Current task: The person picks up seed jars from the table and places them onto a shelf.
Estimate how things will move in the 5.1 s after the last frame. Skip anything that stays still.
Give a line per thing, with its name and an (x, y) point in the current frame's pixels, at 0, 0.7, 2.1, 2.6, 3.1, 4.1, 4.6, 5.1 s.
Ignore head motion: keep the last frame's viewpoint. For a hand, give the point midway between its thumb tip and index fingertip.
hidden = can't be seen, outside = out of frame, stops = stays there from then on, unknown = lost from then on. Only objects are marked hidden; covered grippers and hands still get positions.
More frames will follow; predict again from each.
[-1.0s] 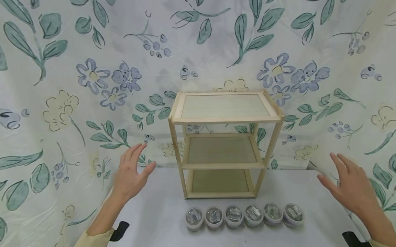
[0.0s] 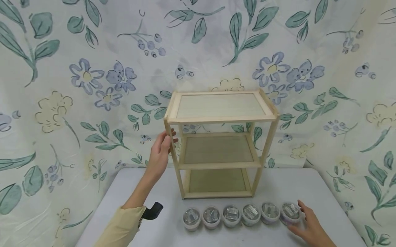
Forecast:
clear seed jar with purple label: (290, 213) (291, 213) (303, 185) (308, 158) (321, 104) (216, 86) (194, 96) (188, 97)
right hand: (281, 210) (277, 209) (289, 181) (295, 153) (306, 101) (205, 83) (183, 94) (178, 94)

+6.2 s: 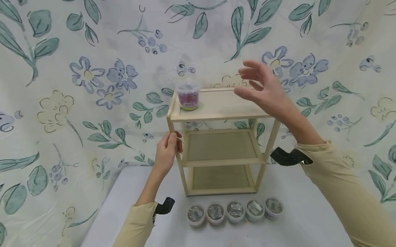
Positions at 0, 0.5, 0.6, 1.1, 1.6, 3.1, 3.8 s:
clear seed jar with purple label: (273, 207) (273, 207) (273, 207) (273, 207) (274, 207) (275, 206) (292, 183)
right hand: (230, 79) (287, 143) (283, 159) (269, 197) (263, 203) (259, 200) (278, 177)

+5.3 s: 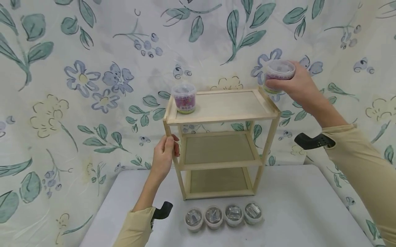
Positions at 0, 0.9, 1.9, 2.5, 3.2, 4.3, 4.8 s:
clear seed jar with purple label: (278, 76) (250, 92) stops
right hand: (261, 74) (236, 88) (238, 87) (238, 86) (255, 79) (290, 164) (248, 205)

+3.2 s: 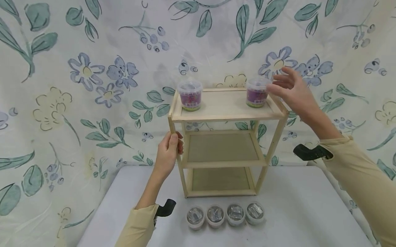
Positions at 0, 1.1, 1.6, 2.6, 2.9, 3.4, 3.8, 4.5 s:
clear seed jar with green label: (254, 213) (254, 213) (254, 213) (258, 213) (257, 212) (257, 212) (258, 210) (253, 187)
right hand: (264, 77) (296, 166) (250, 206) (240, 207) (240, 207) (241, 207) (242, 205) (238, 183)

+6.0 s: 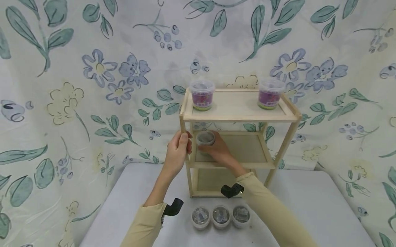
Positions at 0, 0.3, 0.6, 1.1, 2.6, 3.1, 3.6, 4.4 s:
right hand: (194, 138) (192, 138) (192, 138) (193, 139) (254, 197) (237, 210) (228, 209) (227, 209)

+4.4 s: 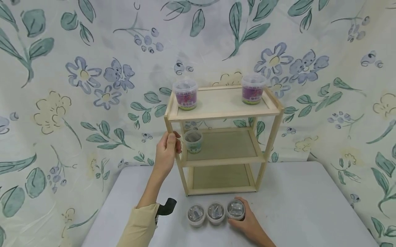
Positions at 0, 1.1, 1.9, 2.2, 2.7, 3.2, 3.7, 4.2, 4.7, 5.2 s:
clear seed jar with green label: (236, 211) (239, 209) (245, 189) (247, 177) (244, 152) (242, 139) stops
right hand: (221, 206) (224, 204) (230, 185) (231, 173) (229, 149) (232, 137) (232, 133) stops

